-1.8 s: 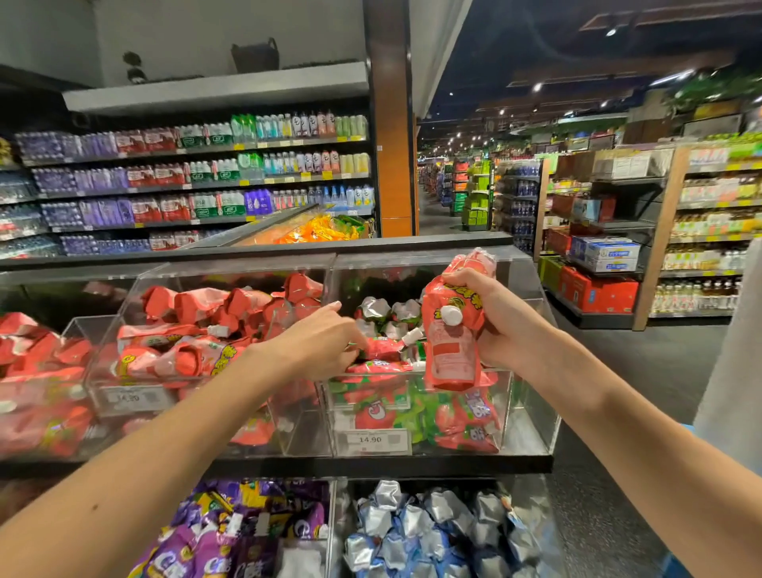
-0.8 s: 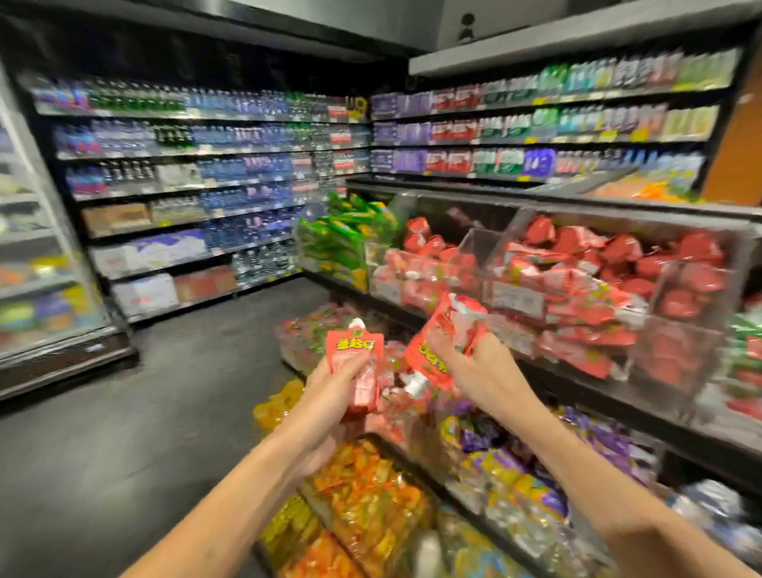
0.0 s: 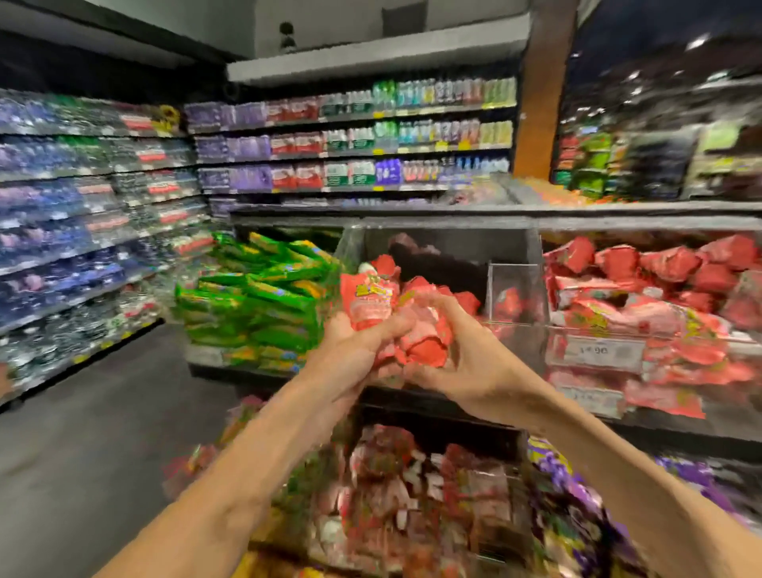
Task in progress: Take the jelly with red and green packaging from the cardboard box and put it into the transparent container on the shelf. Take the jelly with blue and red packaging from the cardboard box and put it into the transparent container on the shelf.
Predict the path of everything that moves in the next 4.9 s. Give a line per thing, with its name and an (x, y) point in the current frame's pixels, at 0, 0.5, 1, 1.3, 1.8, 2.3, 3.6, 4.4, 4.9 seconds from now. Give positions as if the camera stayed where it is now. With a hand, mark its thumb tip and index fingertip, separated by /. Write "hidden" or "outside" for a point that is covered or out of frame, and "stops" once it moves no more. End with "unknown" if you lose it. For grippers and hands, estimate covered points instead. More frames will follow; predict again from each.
red jelly pouch with yellow lettering: (369, 304) (409, 267) (419, 269) (415, 283) (420, 298) hidden hidden hidden hidden
red jelly pouch with yellow lettering: (423, 334) (446, 287) (448, 267) (441, 280) (439, 304) hidden hidden hidden hidden
left hand: (412, 319)/(404, 311) (411, 283)/(397, 250) (433, 273)/(413, 249) (424, 285)/(416, 268) (421, 275)/(421, 271) outside unknown
right hand: (388, 371)/(407, 303) (439, 281)/(462, 264) (443, 264)/(463, 266) (440, 281)/(448, 294) (434, 272)/(443, 265) outside unknown

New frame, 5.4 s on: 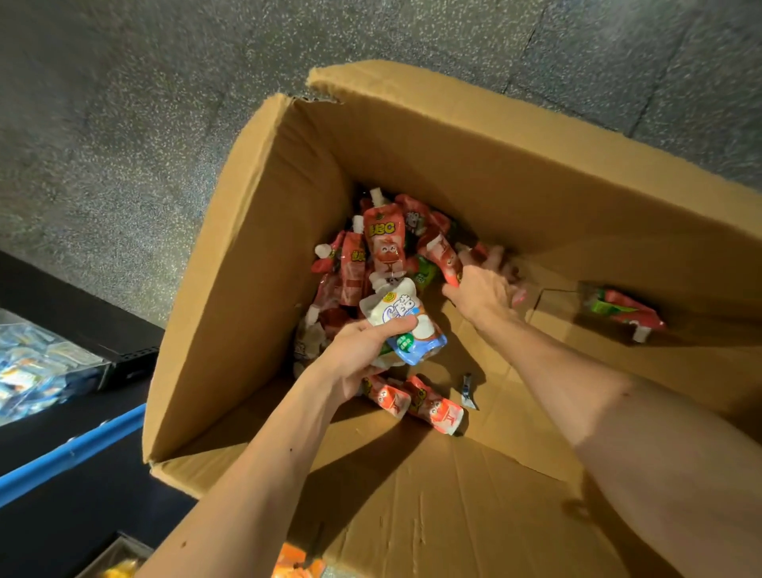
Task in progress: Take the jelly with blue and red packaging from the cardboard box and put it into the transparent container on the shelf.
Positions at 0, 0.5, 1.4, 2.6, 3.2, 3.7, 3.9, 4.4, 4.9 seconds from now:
blue and white jelly pouch: (402, 322) (409, 338) hidden hidden hidden hidden hidden hidden hidden
red jelly pouch with yellow lettering: (494, 268) (499, 372) hidden hidden hidden hidden hidden hidden hidden
red jelly pouch with yellow lettering: (442, 256) (512, 308) hidden hidden hidden hidden hidden hidden hidden
left hand: (417, 322)/(414, 328) (419, 336)/(429, 331) unknown
right hand: (447, 289)/(463, 255) (487, 346)/(480, 326) unknown

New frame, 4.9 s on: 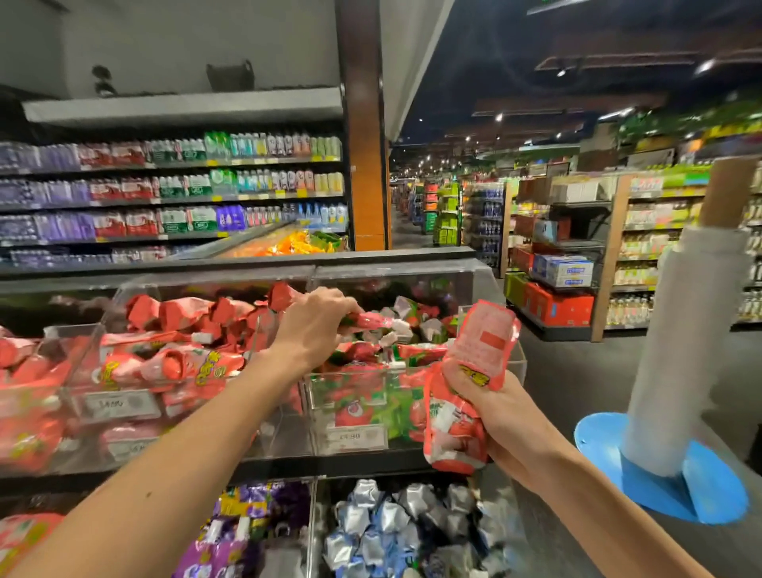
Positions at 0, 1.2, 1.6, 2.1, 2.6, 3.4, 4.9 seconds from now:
red jelly pouch with yellow lettering: (454, 427) outside outside outside outside outside hidden
red jelly pouch with yellow lettering: (482, 347) outside outside outside outside outside hidden
left hand: (340, 328)/(359, 309) outside/(50, 499) outside outside outside outside outside
right hand: (441, 361)/(435, 370) outside outside outside outside outside outside

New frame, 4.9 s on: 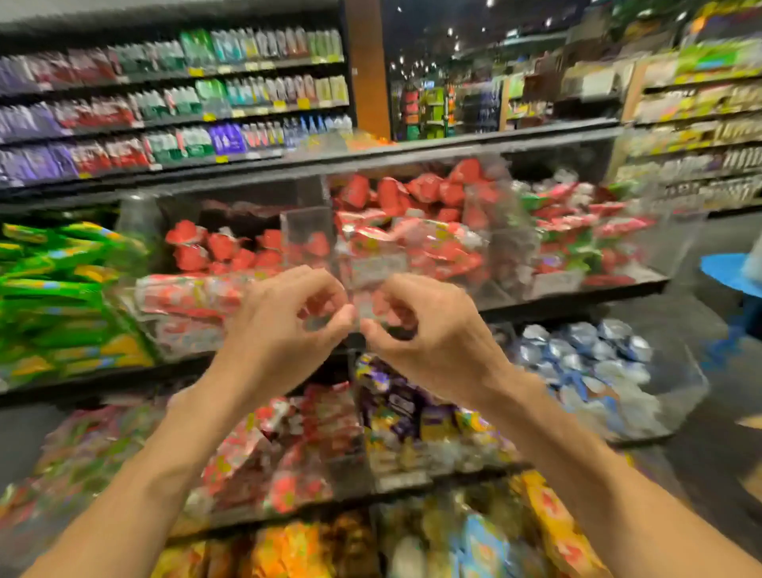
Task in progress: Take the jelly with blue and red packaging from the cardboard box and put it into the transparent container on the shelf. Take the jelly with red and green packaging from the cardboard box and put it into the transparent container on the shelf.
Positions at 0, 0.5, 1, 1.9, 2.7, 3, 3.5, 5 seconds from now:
left hand: (349, 308)/(341, 315) outside outside outside outside outside outside outside
right hand: (366, 319)/(389, 320) outside outside outside outside outside outside outside

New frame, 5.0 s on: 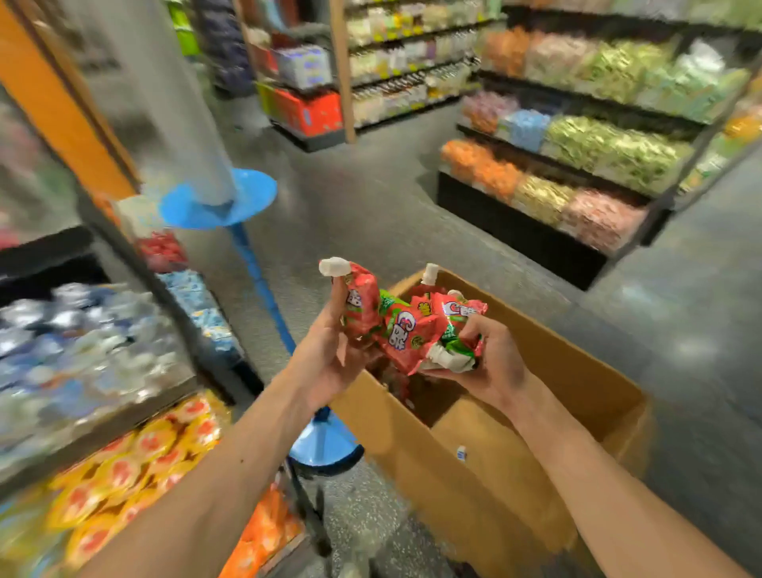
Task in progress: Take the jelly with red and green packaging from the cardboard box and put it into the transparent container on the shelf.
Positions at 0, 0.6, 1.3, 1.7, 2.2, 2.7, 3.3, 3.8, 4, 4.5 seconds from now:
red and green jelly pouch: (458, 330) outside outside outside outside outside outside outside outside outside
red jelly pouch with yellow lettering: (427, 298) outside outside outside outside outside outside outside outside outside
red and green jelly pouch: (360, 299) outside outside outside outside outside hidden hidden hidden hidden
red and green jelly pouch: (406, 333) outside outside outside outside outside outside outside outside outside
left hand: (345, 277)/(385, 296) outside outside outside outside outside outside outside outside outside
right hand: (453, 334)/(425, 320) outside outside outside outside outside outside outside outside outside

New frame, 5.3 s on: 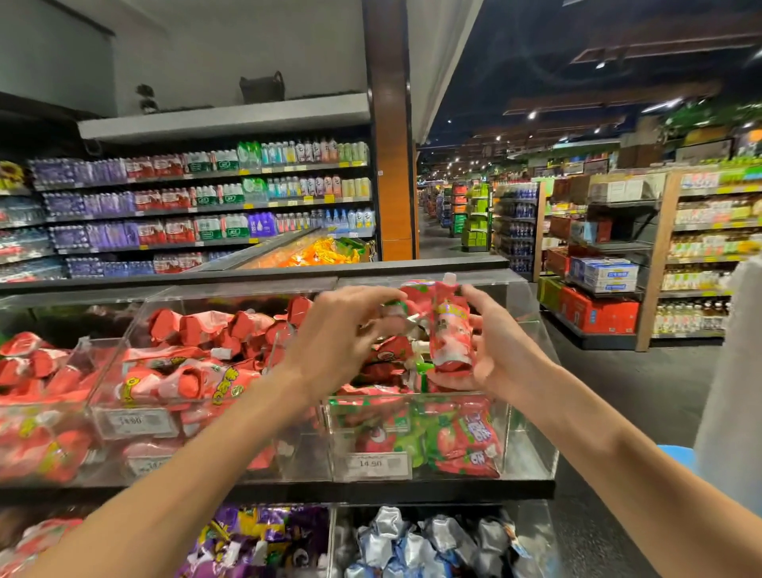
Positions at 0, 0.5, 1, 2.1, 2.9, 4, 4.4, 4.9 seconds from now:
red and green jelly pouch: (418, 307) (377, 314) (380, 315) hidden hidden hidden hidden hidden
red jelly pouch with yellow lettering: (451, 336) (452, 340) (454, 343) outside outside hidden hidden hidden
left hand: (399, 325)/(405, 292) (356, 322)/(360, 321) (380, 324)/(382, 311) outside (2, 363)/(14, 346) outside outside unknown
right hand: (454, 288)/(435, 317) (446, 334)/(442, 332) (449, 335)/(448, 325) outside outside/(0, 366) outside outside unknown

